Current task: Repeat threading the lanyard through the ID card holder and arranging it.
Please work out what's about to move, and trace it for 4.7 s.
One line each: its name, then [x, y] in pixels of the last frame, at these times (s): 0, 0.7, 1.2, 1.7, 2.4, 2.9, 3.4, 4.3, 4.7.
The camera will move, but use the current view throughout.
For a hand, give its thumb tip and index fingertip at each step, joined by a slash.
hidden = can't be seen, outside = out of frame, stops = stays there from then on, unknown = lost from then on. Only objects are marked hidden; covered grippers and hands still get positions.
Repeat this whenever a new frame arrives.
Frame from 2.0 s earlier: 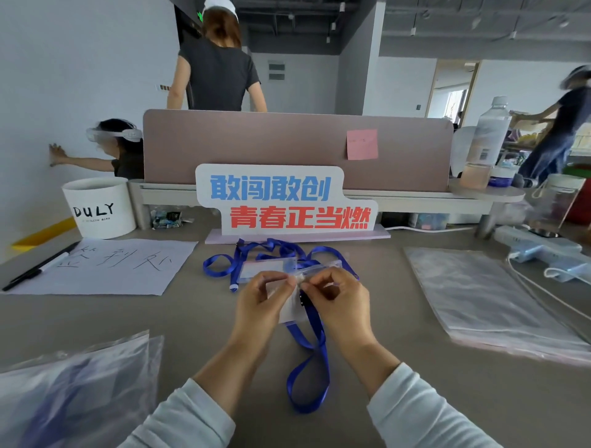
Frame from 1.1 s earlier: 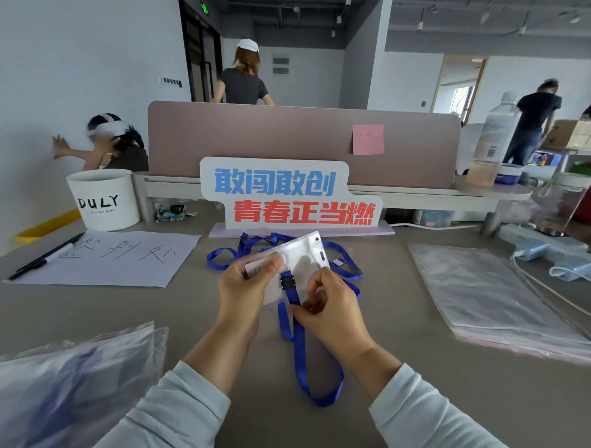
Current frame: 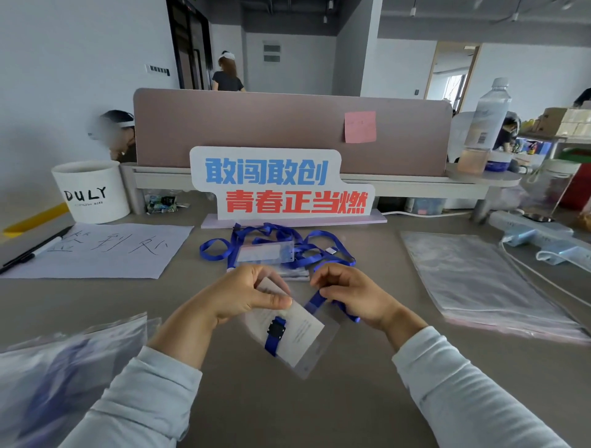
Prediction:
ID card holder with blue lanyard: [289, 330] [276, 276] [266, 263] [273, 257] [278, 261] [276, 258] [279, 261] [275, 256] [287, 318]
left hand: [292, 303]/[288, 293] [280, 261]/[274, 256] [254, 247]/[250, 242] [271, 247]/[266, 237] [286, 259]/[286, 249] [268, 248]/[267, 237] [268, 246]/[267, 240] [265, 240]/[271, 232] [283, 299]/[284, 282]
right hand: [318, 291]/[310, 287] [304, 274]/[292, 255] [287, 311]/[283, 297] [282, 281]/[296, 261] [299, 264]/[287, 273] [294, 269]/[290, 275] [291, 284]/[289, 287] [298, 288]/[292, 290] [301, 290]/[305, 295]

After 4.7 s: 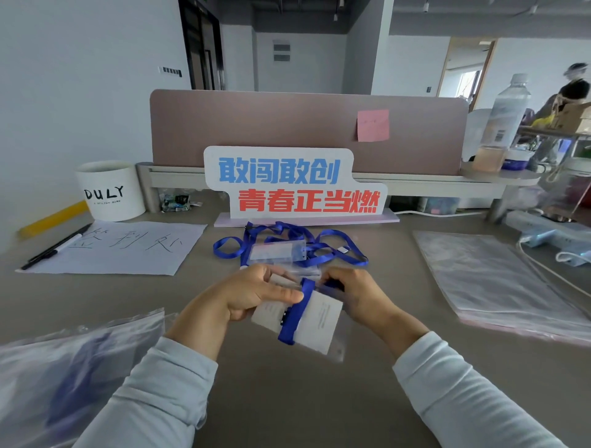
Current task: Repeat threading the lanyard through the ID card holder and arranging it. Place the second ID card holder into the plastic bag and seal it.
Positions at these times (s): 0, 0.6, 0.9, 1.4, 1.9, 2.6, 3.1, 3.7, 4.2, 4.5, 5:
ID card holder with blue lanyard: [301, 316] [302, 290] [313, 271] [426, 287] [517, 304] [555, 292] [564, 295] [576, 294] [572, 298] [569, 299] [567, 298]
left hand: [297, 297]/[298, 280] [304, 275]/[298, 263] [306, 259]/[307, 249] [406, 261]/[415, 273] [491, 300]/[489, 284] [501, 328]/[489, 307] [501, 316]/[498, 307] [484, 303]/[483, 304] [479, 303]/[489, 304] [503, 311]/[495, 291] [487, 311]/[494, 302]
right hand: [315, 289]/[318, 293] [326, 262]/[315, 256] [340, 293]/[320, 280] [449, 297]/[443, 295] [548, 305]/[547, 292] [590, 304]/[579, 302] outside/[588, 306] outside outside outside outside

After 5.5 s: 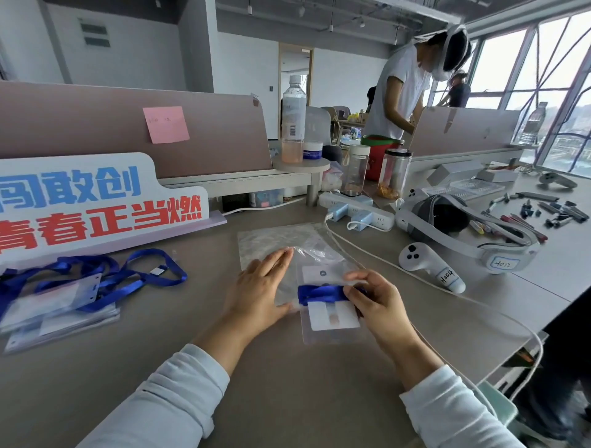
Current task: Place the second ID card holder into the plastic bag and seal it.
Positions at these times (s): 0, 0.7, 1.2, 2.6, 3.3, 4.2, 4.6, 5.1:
ID card holder with blue lanyard: [329, 300] [313, 281] [286, 279] [272, 278] [275, 280] stops
clear zip plastic bag: [291, 261] [274, 260] [269, 261] [266, 269] [269, 267] stops
left hand: [296, 306]/[289, 246] [277, 323]/[301, 278] [254, 305]/[274, 262] [283, 301]/[278, 303] [273, 296]/[271, 300] [281, 303]/[275, 302] [279, 296]/[275, 304] [268, 302]/[269, 299]
right hand: [346, 287]/[344, 279] [325, 273]/[318, 270] [305, 287]/[295, 274] [291, 293]/[292, 295] [302, 284]/[301, 290] [291, 292]/[295, 298] [294, 292]/[296, 299] [301, 288]/[302, 293]

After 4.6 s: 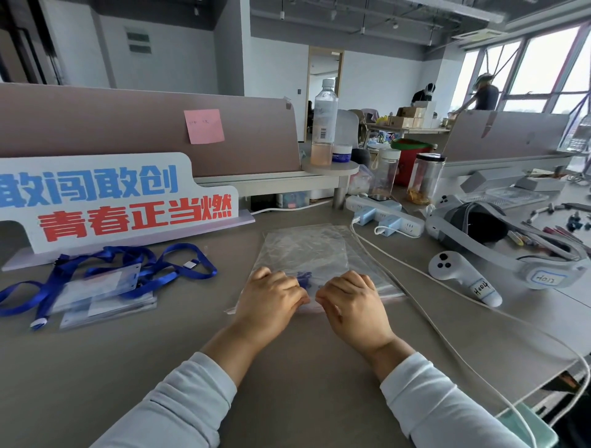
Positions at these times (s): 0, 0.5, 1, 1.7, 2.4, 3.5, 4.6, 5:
ID card holder with blue lanyard: [305, 280] [306, 282] [305, 282] [311, 288] [320, 292] [310, 288] [247, 374] [248, 370]
clear zip plastic bag: [299, 268] [301, 268] [300, 269] [304, 271] [315, 272] [309, 274] [239, 320] [244, 353]
left hand: [306, 296]/[301, 303] [294, 301]/[295, 299] [300, 295]/[298, 301] [283, 283]/[278, 289] [272, 274]/[263, 269] [272, 281]/[266, 287] [174, 380]/[166, 317] [158, 374]/[167, 316]
right hand: [321, 293]/[322, 300] [328, 289]/[328, 295] [318, 294]/[318, 298] [340, 285]/[335, 291] [357, 276]/[354, 284] [342, 283]/[343, 280] [286, 304]/[280, 323] [272, 336]/[294, 290]

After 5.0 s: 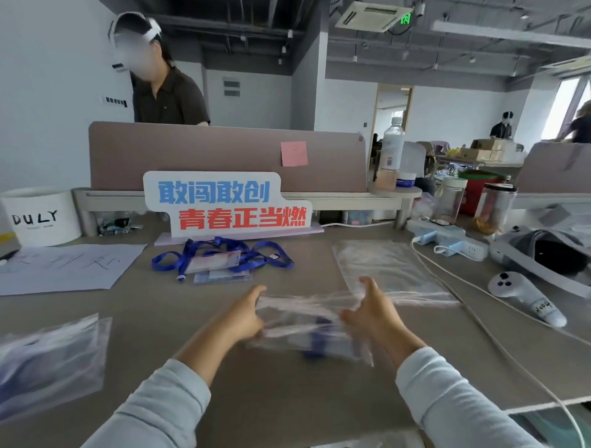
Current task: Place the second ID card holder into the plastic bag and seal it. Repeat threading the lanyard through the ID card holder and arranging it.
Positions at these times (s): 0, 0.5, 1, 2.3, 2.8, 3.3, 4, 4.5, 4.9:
ID card holder with blue lanyard: [316, 339] [307, 348] [199, 315] [67, 366] [67, 361] stops
clear zip plastic bag: [312, 328] [310, 335] [187, 305] [49, 363] [51, 357] stops
ID card holder with blue lanyard: [223, 276] [223, 276] [223, 276] [223, 276] [223, 276] [227, 281] [212, 256] [223, 264] [222, 261]
left hand: [258, 319]/[264, 283] [285, 319]/[263, 317] [157, 305]/[144, 283] [110, 286]/[95, 267] [229, 284]/[225, 266] [232, 294]/[225, 281] [201, 261]/[198, 248] [217, 262]/[215, 243] [215, 261]/[218, 257]
right hand: [339, 311]/[358, 280] [333, 325]/[350, 295] [219, 297]/[218, 298] [186, 290]/[188, 291] [262, 286]/[258, 285] [247, 283]/[246, 266] [257, 274]/[251, 260] [273, 262]/[273, 269] [279, 286]/[271, 286]

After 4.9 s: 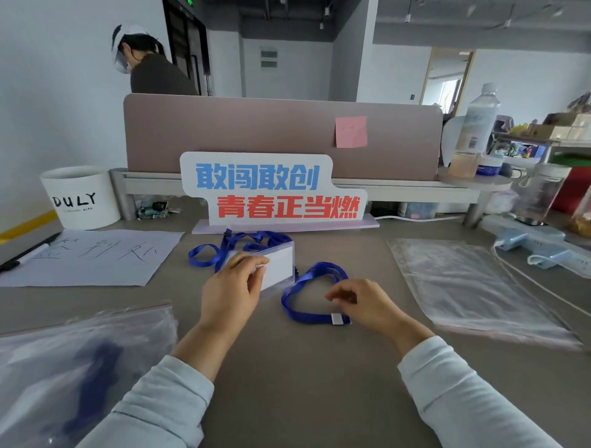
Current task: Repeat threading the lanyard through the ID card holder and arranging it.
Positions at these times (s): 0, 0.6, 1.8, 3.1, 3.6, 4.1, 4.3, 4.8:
ID card holder with blue lanyard: [268, 267] [276, 264] [296, 274] [293, 284] [295, 284] [292, 277] [293, 277] [297, 277]
left hand: [260, 268]/[264, 262] [266, 282]/[274, 260] [274, 270]/[274, 251] [286, 273]/[274, 264] [293, 277]/[272, 264] [279, 267]/[264, 260] [285, 268]/[282, 264] [288, 269]/[288, 270]
right hand: [334, 300]/[323, 298] [337, 299]/[340, 298] [329, 271]/[311, 262] [289, 295]/[312, 300] [290, 296]/[305, 301] [290, 296]/[308, 297] [292, 291]/[309, 297] [291, 289]/[308, 295]

